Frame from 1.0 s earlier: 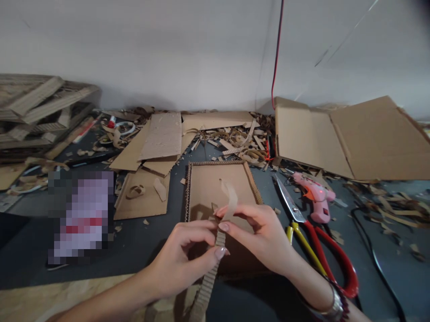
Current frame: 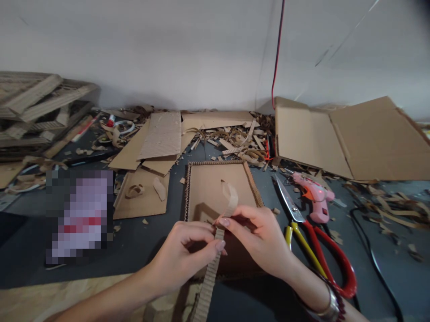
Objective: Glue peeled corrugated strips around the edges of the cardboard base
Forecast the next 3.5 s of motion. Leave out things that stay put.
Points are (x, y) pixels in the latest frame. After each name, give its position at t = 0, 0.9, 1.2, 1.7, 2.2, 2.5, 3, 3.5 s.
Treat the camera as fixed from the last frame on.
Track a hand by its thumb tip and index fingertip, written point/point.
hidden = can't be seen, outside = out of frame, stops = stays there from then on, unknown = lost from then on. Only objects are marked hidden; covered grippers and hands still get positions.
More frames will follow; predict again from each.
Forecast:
corrugated cardboard strip: (212, 274) (214, 266) (216, 261) (213, 268) (220, 263) (228, 258) (219, 256) (212, 265)
curled paper liner strip: (232, 199) (241, 187) (227, 194) (226, 196) (237, 189) (244, 182) (228, 192) (230, 189)
left hand: (225, 244)/(227, 265) (223, 260)/(213, 283) (221, 261)/(213, 268) (223, 242)/(223, 261) (228, 258)/(231, 275) (228, 280)/(221, 297) (221, 263)/(225, 267) (222, 240)/(229, 261)
right hand: (221, 217)/(222, 230) (232, 208)/(229, 208) (219, 224)/(215, 231) (223, 226)/(218, 227) (230, 213)/(231, 217) (239, 199)/(242, 207) (220, 227)/(217, 228) (223, 221)/(223, 223)

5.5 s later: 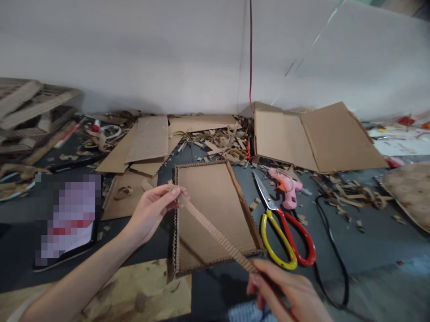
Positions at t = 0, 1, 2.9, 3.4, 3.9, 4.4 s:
corrugated cardboard strip: (218, 235) (239, 226) (234, 258) (212, 197) (207, 184) (206, 183)
cardboard base with corrugated rim: (212, 211) (206, 213) (203, 224) stops
left hand: (182, 190)/(184, 193) (170, 198)/(170, 190) (201, 299)/(220, 267) (184, 201)/(189, 204) (169, 181)/(173, 182) (165, 184)/(169, 182)
right hand: (259, 272)/(248, 271) (257, 248)/(252, 234) (270, 257)/(230, 253) (246, 197)/(237, 194) (249, 180)/(238, 180) (249, 182)/(243, 186)

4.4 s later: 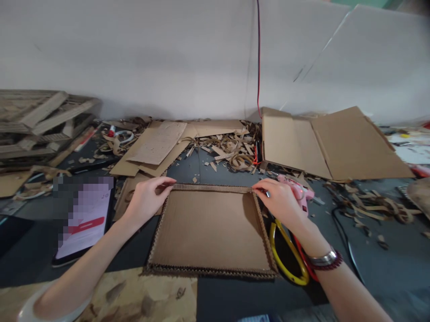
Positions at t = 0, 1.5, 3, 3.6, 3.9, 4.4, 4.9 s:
corrugated cardboard strip: (214, 188) (214, 188) (218, 183) (243, 175) (246, 170) (249, 176) (249, 186)
red and yellow scissors: (287, 235) (287, 235) (292, 229) (290, 235) (289, 238) (285, 247) (279, 246)
left hand: (175, 187)/(178, 186) (174, 186)/(178, 188) (240, 185)/(240, 191) (240, 179)/(242, 184) (239, 177)/(243, 179) (248, 181)/(249, 188) (251, 191)/(253, 197)
right hand: (257, 188)/(251, 192) (260, 189)/(252, 189) (304, 253)/(301, 247) unknown

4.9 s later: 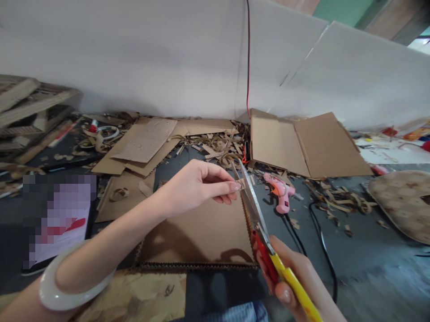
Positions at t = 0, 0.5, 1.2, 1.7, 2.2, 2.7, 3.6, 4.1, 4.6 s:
corrugated cardboard strip: (236, 183) (237, 185) (232, 184) (182, 170) (215, 188) (222, 195) (226, 159) (214, 174) (205, 185)
red and yellow scissors: (263, 239) (261, 238) (278, 216) (273, 220) (275, 228) stops
left hand: (239, 188)/(240, 194) (239, 190)/(241, 196) (234, 187)/(233, 190) (226, 190)/(240, 194) (206, 191)/(210, 192) (201, 195)/(206, 195) (188, 157)/(191, 156) (180, 179)/(172, 189) (168, 184)/(169, 186)
right hand: (283, 295)/(268, 277) (276, 287)/(263, 273) (271, 221)/(279, 226) (269, 225)/(275, 208) (258, 192)/(254, 189) (268, 176)/(267, 174) (267, 175)/(266, 172) (249, 177)/(246, 178) (243, 187)/(238, 189)

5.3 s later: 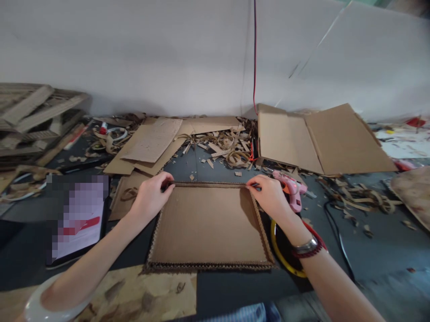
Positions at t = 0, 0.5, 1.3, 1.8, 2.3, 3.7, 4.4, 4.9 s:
corrugated cardboard strip: (210, 184) (210, 184) (210, 186) (211, 188) (217, 190) (198, 197) (199, 197) (160, 170)
red and yellow scissors: (282, 233) (282, 233) (281, 219) (383, 240) (381, 246) (376, 249) stops
pink hot glue gun: (293, 187) (293, 187) (293, 187) (293, 187) (293, 187) (312, 170) (294, 173) (293, 175)
left hand: (172, 185)/(173, 184) (172, 187)/(175, 187) (174, 188)/(175, 187) (177, 189)/(175, 190) (183, 191)/(181, 194) (171, 211)/(174, 199) (167, 209)/(172, 202) (145, 191)/(144, 179)
right hand: (252, 185)/(247, 188) (251, 185)/(246, 189) (289, 241)/(289, 231) (408, 285)/(407, 251) (353, 230)/(353, 233) (291, 191)/(302, 190) (288, 195)/(296, 196) (286, 191)/(287, 191)

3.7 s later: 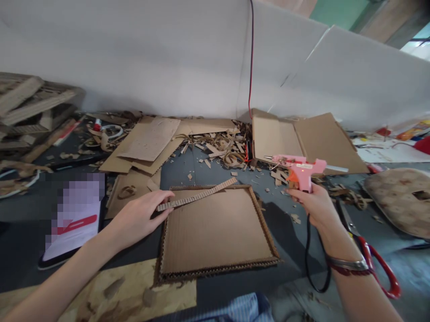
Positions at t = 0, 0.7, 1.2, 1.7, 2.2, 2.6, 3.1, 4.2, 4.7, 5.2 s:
corrugated cardboard strip: (198, 195) (198, 195) (162, 167) (176, 182) (184, 187) stops
cardboard base with corrugated rim: (215, 228) (215, 228) (215, 228) (224, 234) (232, 241) stops
pink hot glue gun: (302, 169) (288, 171) (288, 173) (295, 181) (246, 207) (218, 208) (214, 206) (226, 206) (230, 207) (233, 206)
left hand: (171, 208)/(174, 197) (168, 206)/(172, 200) (147, 188)/(146, 176) (171, 217)/(175, 211) (178, 226)/(188, 216) stops
right hand: (282, 189)/(293, 189) (280, 193)/(287, 194) (279, 189)/(279, 190) (286, 195)/(294, 203) (235, 223)/(231, 224) (220, 220)/(197, 205) (218, 218)/(195, 207) (229, 218)/(212, 208) (231, 217)/(222, 214) (235, 218)/(230, 220)

